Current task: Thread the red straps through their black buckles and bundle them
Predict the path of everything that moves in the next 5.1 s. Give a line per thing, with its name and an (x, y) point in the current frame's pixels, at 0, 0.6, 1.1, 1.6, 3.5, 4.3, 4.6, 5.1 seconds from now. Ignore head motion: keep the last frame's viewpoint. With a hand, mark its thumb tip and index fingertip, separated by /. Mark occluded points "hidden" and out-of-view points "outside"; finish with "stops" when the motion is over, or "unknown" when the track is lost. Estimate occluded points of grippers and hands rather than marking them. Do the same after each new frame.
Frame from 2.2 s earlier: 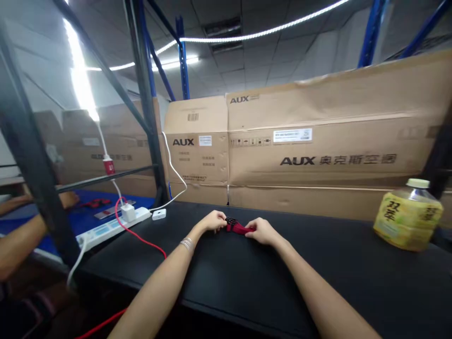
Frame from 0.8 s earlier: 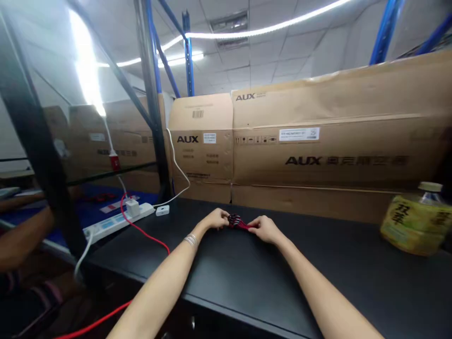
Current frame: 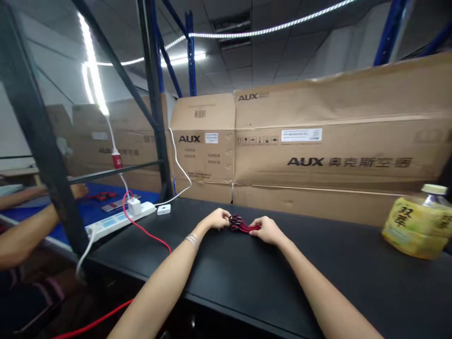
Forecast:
right hand: (252, 234)/(249, 230) (252, 234)/(249, 230) (252, 234)/(249, 230) (251, 234)/(249, 230) (249, 223)/(234, 213) (254, 222)/(251, 224) (253, 224)/(250, 225) (254, 227)/(251, 225)

